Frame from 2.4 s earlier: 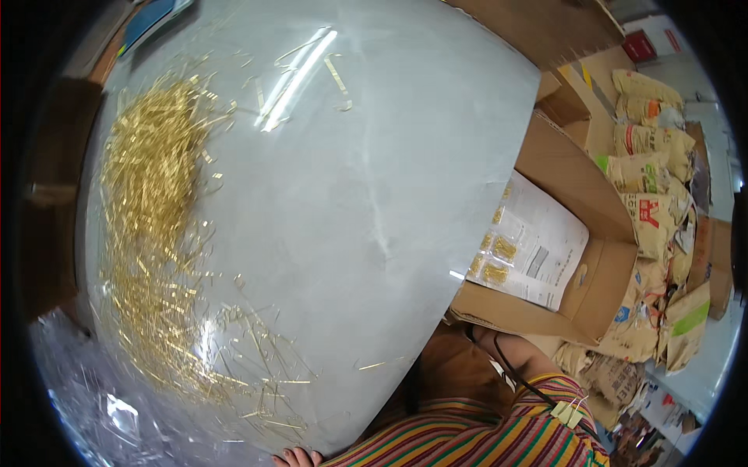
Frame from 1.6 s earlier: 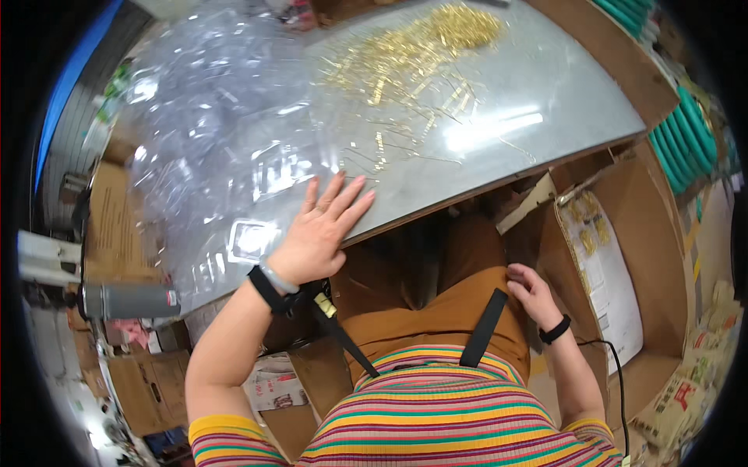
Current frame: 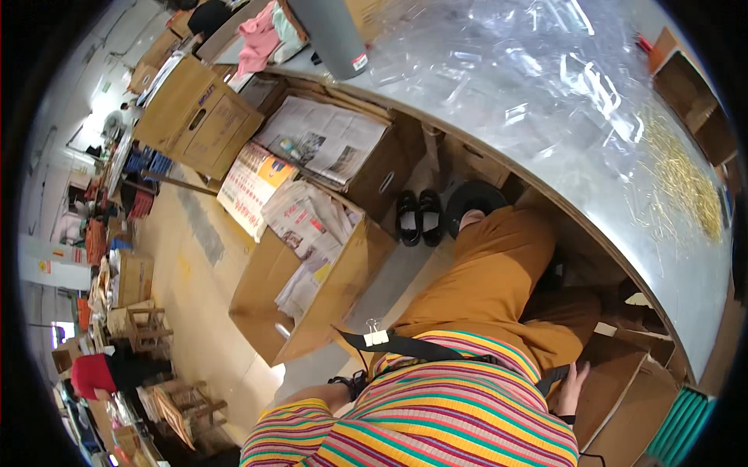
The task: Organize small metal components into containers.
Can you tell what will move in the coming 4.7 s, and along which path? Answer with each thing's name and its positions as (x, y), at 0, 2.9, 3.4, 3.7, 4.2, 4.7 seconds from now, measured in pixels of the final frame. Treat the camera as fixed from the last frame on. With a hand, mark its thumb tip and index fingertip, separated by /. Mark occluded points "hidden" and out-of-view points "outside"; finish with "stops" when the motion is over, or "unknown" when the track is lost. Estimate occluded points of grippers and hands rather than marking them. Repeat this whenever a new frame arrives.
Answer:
right hand: (574, 361)/(577, 354) (485, 315)/(490, 316) (545, 339)/(549, 334) (559, 295)/(564, 292) (571, 323)/(586, 310) (570, 321)/(587, 309)

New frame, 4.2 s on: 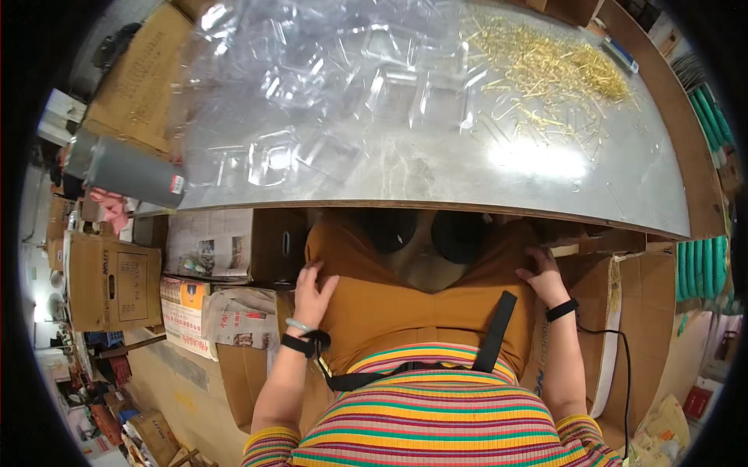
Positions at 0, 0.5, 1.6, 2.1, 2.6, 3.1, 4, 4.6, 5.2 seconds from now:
left hand: (334, 279)/(321, 263) (345, 297)/(335, 275) (412, 324)/(419, 297) (403, 324)/(409, 296) (402, 324)/(405, 295) (397, 315)/(392, 298) (367, 338)/(362, 334) (460, 327)/(472, 311) (456, 301)/(460, 296)
right hand: (518, 271)/(526, 250) (516, 270)/(527, 247) (539, 262)/(547, 235) (547, 263)/(557, 236) (545, 266)/(554, 240) (535, 294)/(546, 269) (516, 331)/(517, 320) (523, 325)/(524, 317) (537, 313)/(539, 297)

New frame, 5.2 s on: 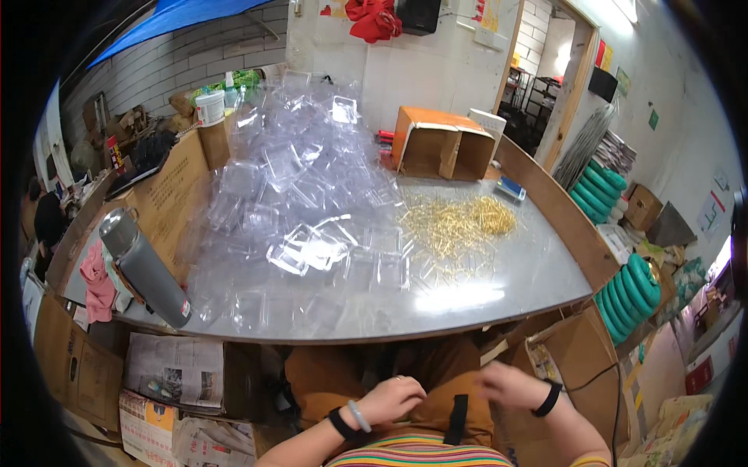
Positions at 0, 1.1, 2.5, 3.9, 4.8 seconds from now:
small bunch of gold metal pins: hidden hidden (466, 272) (464, 285) (431, 300)
left hand: (419, 401)/(421, 397) (415, 336)/(408, 304) (418, 337)/(421, 327) (429, 337)/(420, 301) (430, 328)/(419, 295)
right hand: (481, 391)/(479, 382) (438, 274)/(435, 259) (584, 213)/(579, 201) (449, 319)/(470, 292) (436, 281)/(424, 272)

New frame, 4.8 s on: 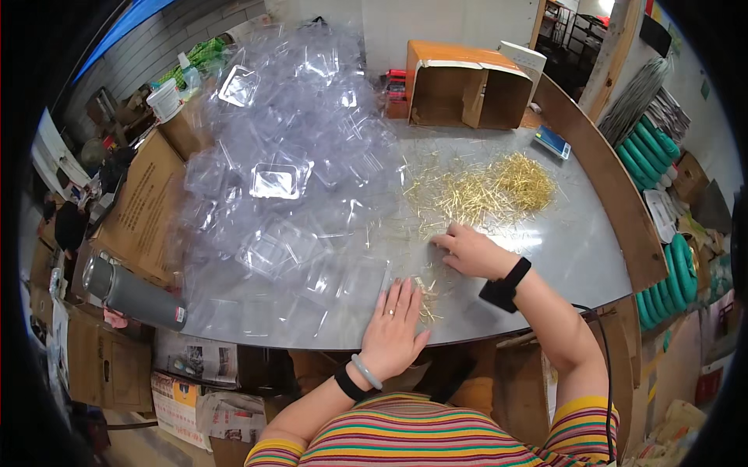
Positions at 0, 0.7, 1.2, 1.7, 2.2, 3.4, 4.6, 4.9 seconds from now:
small bunch of gold metal pins: (428, 301) (428, 301) (434, 304) (434, 310) (423, 313) (419, 312) (433, 318) (409, 309)
left hand: (427, 332)/(418, 292) (429, 329)/(412, 288) (430, 333)/(423, 295) (424, 334)/(424, 294) (410, 335)/(412, 299) (410, 333)/(406, 296) (420, 327)/(428, 297) (411, 320)/(414, 293)
right hand: (443, 270)/(430, 257) (443, 253)/(429, 243) (461, 307)/(449, 276) (452, 287)/(448, 270) (431, 334)/(438, 295) (446, 301)/(430, 281) (431, 339)/(446, 291) (413, 321)/(420, 291)

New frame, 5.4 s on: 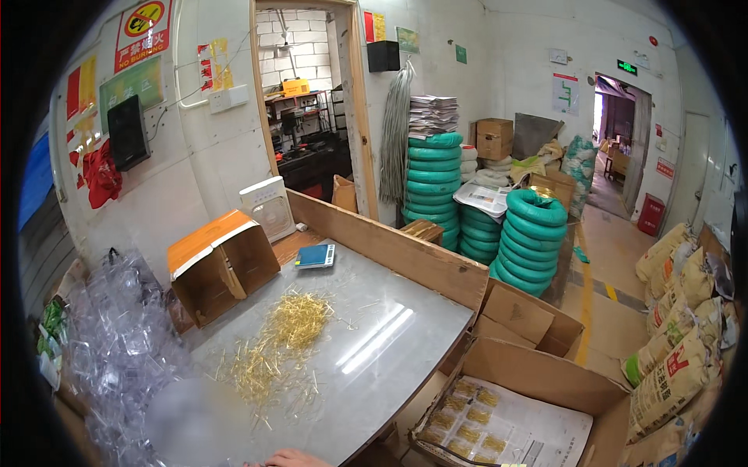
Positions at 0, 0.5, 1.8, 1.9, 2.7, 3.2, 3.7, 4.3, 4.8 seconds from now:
left hand: outside/(258, 465) outside/(267, 466) outside/(275, 466) outside/(275, 465) outside outside outside/(273, 464) outside/(268, 464) outside/(244, 464)
right hand: outside outside/(279, 459) outside/(276, 457) outside/(274, 457) outside outside outside/(277, 456) outside/(276, 457) outside

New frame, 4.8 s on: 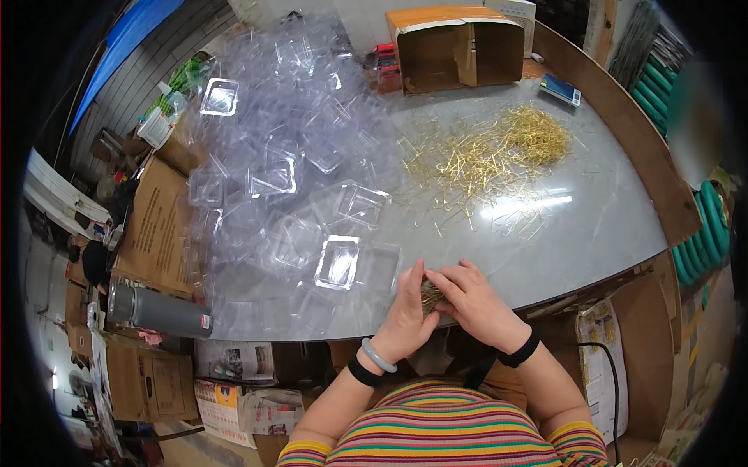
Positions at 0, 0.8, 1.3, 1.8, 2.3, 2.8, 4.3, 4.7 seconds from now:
small bunch of gold metal pins: (430, 297) (427, 296) (435, 293) (454, 288) (451, 294) (446, 298) hidden (462, 283)
clear plastic blister container: (378, 266) (378, 266) (378, 266) (378, 266) (378, 266) (378, 266) (403, 282) (357, 333)
left hand: (436, 310)/(417, 258) (416, 312)/(416, 301) (417, 312)/(410, 297) (444, 315)/(440, 274) (448, 308)/(447, 273) (445, 317)/(439, 274) (390, 310)/(395, 299) (391, 320)/(373, 299)
right hand: (443, 309)/(432, 273) (447, 304)/(439, 285) (448, 301)/(440, 278) (467, 305)/(459, 274) (462, 309)/(457, 267) (461, 310)/(453, 279) (447, 299)/(436, 283) (414, 328)/(410, 321)

